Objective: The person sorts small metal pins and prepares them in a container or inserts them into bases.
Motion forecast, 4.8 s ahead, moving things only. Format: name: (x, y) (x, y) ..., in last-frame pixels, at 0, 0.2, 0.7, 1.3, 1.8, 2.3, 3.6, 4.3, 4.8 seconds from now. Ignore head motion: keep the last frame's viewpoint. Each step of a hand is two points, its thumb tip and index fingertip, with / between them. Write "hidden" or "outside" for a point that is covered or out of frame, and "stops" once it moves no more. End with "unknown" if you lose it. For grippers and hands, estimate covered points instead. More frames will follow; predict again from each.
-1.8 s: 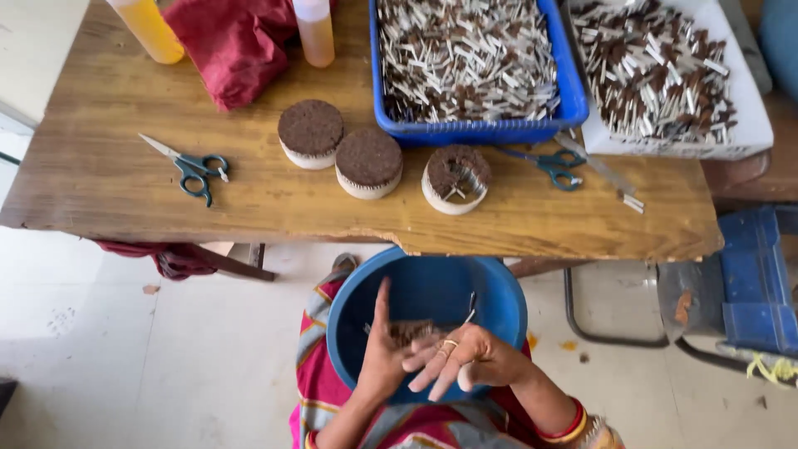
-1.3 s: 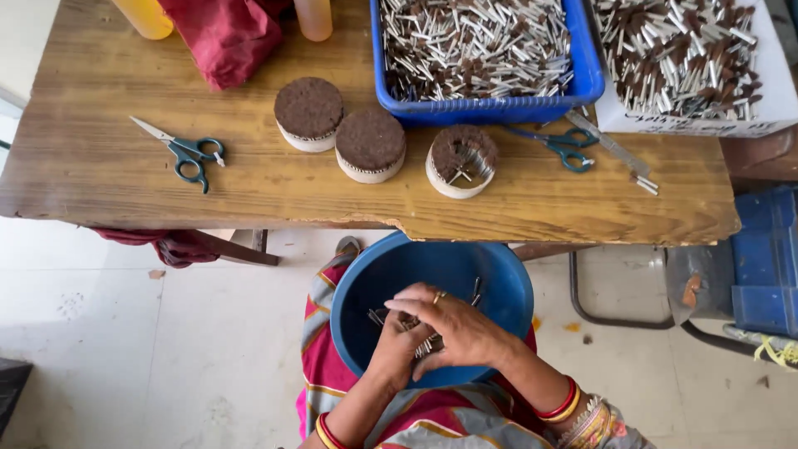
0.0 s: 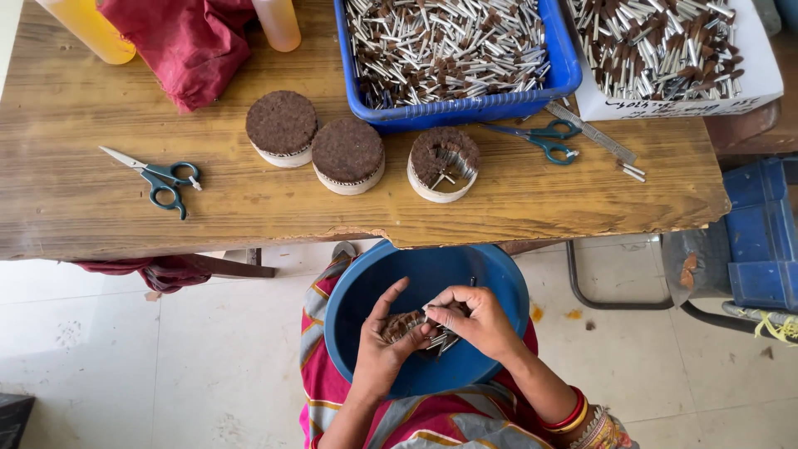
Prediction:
bunch of metal pins with brown bristles: (403, 327) (400, 329) (383, 328) (380, 325) (402, 328) (399, 326) (389, 320) stops
left hand: (426, 329)/(408, 281) (425, 330)/(412, 288) (394, 325)/(392, 301) (390, 316)/(389, 292) (423, 327)/(404, 277) (421, 327)/(405, 275) (409, 318)/(394, 276) (412, 325)/(400, 277) (411, 322)/(402, 280)
right hand: (430, 313)/(427, 312) (457, 285)/(458, 296) (416, 344)/(413, 336) (471, 187)/(481, 141) (430, 307)/(423, 298) (430, 304)/(425, 303) (414, 308)/(410, 304) (423, 292)/(421, 299) (422, 294)/(418, 297)

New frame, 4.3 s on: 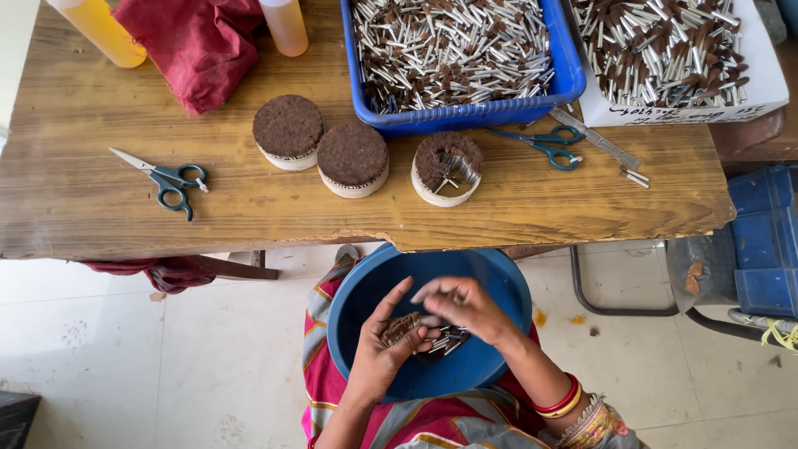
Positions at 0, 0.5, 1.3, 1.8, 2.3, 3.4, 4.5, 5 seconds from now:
scissors with teal handles: (544, 142) (544, 142) (544, 142) (544, 142) (544, 142) (544, 142) (462, 323) (455, 327)
left hand: (420, 330)/(408, 282) (419, 326)/(410, 284) (413, 321)/(399, 280) (400, 319)/(398, 293) (420, 327)/(400, 276) (404, 314)/(405, 292) (414, 333)/(412, 289) (421, 342)/(420, 287)
right hand: (431, 297)/(428, 304) (430, 299)/(425, 302) (418, 308)/(415, 310) (468, 177)/(458, 160) (449, 264)/(452, 285) (538, 112)/(540, 105) (490, 347)/(467, 308) (481, 343)/(456, 315)

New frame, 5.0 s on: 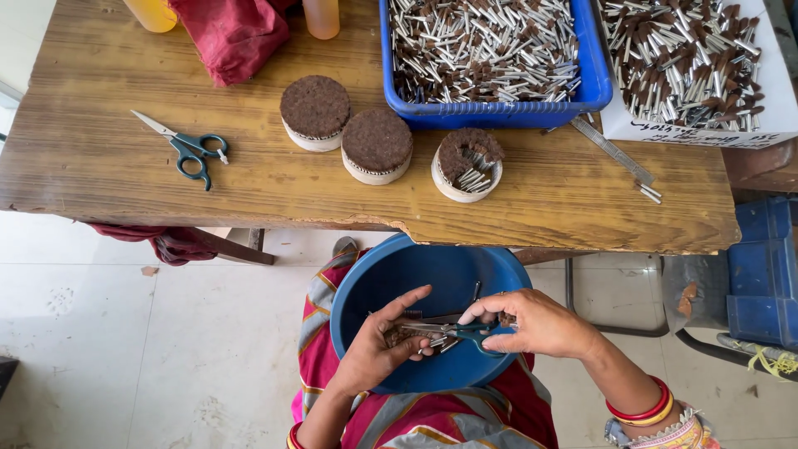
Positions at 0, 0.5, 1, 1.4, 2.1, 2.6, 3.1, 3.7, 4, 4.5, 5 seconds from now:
bunch of metal pins with brown bristles: (400, 334) (413, 329) (407, 328) (405, 325) (392, 324) (390, 316) (395, 318) (403, 321) stops
scissors with teal handles: (461, 331) (441, 315) stops
left hand: (427, 343)/(429, 288) (431, 334)/(423, 285) (430, 333)/(421, 282) (432, 333)/(424, 285) (414, 316)/(418, 317) (395, 289)/(404, 284) (414, 282)/(408, 257) (424, 330)/(405, 277) (428, 328)/(412, 278) stops
right hand: (486, 350)/(462, 319) (462, 292)/(458, 302) (457, 287)/(459, 304) (425, 312)/(422, 318) (430, 280)/(428, 281) (408, 220)/(410, 212) (389, 330)/(369, 323) (433, 311)/(413, 311) (442, 295)/(433, 298) (450, 290)/(445, 297) (442, 294)/(437, 300)

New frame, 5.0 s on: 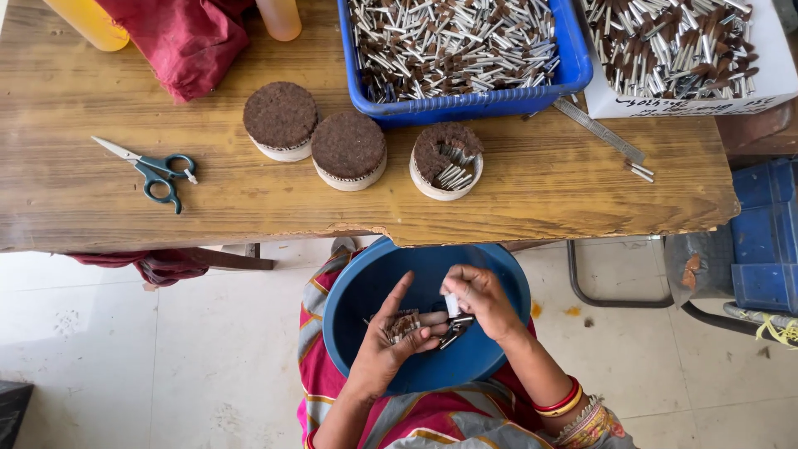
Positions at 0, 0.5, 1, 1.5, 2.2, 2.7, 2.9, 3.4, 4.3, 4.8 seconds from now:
bunch of metal pins with brown bristles: (400, 327) (394, 324) (384, 327) (385, 315) (397, 317) (390, 316) (388, 320) (391, 311) (382, 305) (381, 310)
left hand: (429, 332)/(409, 275) (419, 326)/(410, 283) (394, 317)/(394, 297) (401, 316)/(395, 276) (420, 320)/(405, 266) (423, 322)/(412, 272) (398, 303)/(395, 284) (413, 308)/(401, 268) (400, 308)/(396, 275) (389, 300)/(394, 278)
right hand: (442, 292)/(438, 298) (449, 274)/(448, 295) (428, 301)/(436, 295) (460, 247)/(455, 242) (426, 297)/(424, 300) (410, 308)/(409, 312) (435, 268)/(434, 284) (415, 304)/(411, 298) (436, 324)/(430, 307) (438, 326)/(424, 311)

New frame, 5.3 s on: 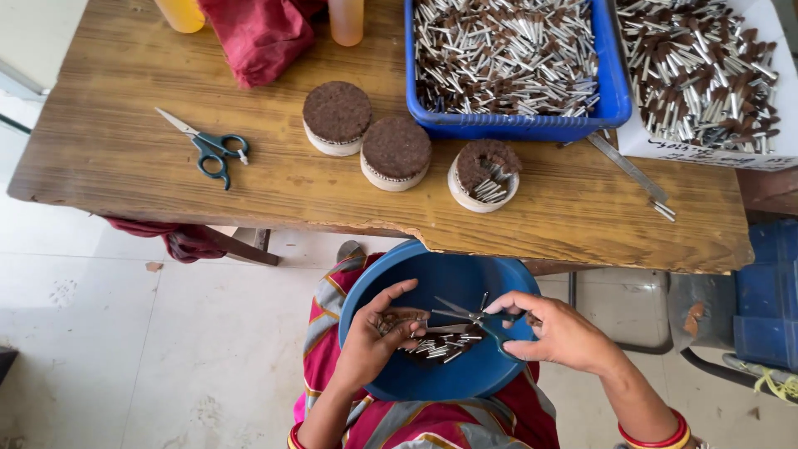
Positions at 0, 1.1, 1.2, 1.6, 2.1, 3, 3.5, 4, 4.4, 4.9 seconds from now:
bunch of metal pins with brown bristles: (394, 326) (405, 327) (405, 326) (417, 322) (417, 323) (404, 322) (414, 324) (407, 320) stops
scissors with teal handles: (481, 322) (470, 324) (469, 325) hidden hidden hidden hidden hidden hidden (462, 315)
left hand: (415, 323)/(413, 283) (431, 334)/(427, 280) (432, 334)/(429, 280) (438, 329)/(428, 278) (439, 330)/(426, 276) (416, 312)/(407, 289) (436, 326)/(426, 282) (430, 320)/(423, 285) (427, 325)/(415, 298) (410, 314)/(412, 295)
right hand: (507, 352)/(490, 311) (497, 346)/(475, 317) (496, 345)/(475, 319) (447, 315)/(440, 314) (439, 315)/(435, 317) (464, 279)/(459, 295) (447, 303)/(446, 306) (436, 304)/(433, 306) (443, 287)/(440, 285) (444, 192)/(440, 167)

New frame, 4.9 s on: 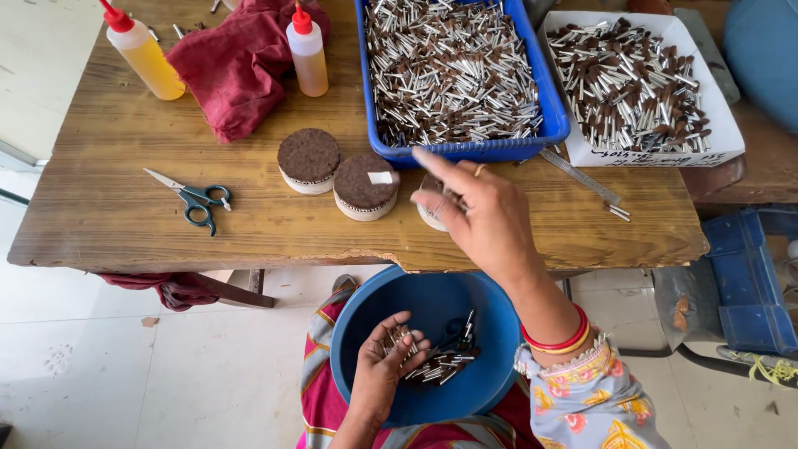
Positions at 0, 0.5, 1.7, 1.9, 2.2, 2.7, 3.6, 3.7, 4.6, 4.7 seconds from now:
bunch of metal pins with brown bristles: (399, 344) (408, 337) (414, 349) (408, 350) (395, 339) (405, 336) (405, 335) (413, 333) (418, 335) (421, 334)
left hand: (406, 336)/(407, 318) (424, 340)/(409, 296) (435, 351)/(419, 300) (430, 351)/(411, 300) (400, 331)/(394, 312) (415, 335)/(405, 299) (407, 329)/(398, 306) (423, 337)/(415, 307) (426, 343)/(419, 304) (425, 340)/(424, 308)
right hand: (412, 215)/(406, 194) (436, 320)/(432, 320) (422, 327)/(415, 325) (437, 297)/(438, 310) (422, 262)/(422, 255) (427, 306)/(423, 302) (451, 290)/(448, 302) (439, 306)/(432, 315) (456, 313)/(456, 319) (446, 326)/(444, 324)

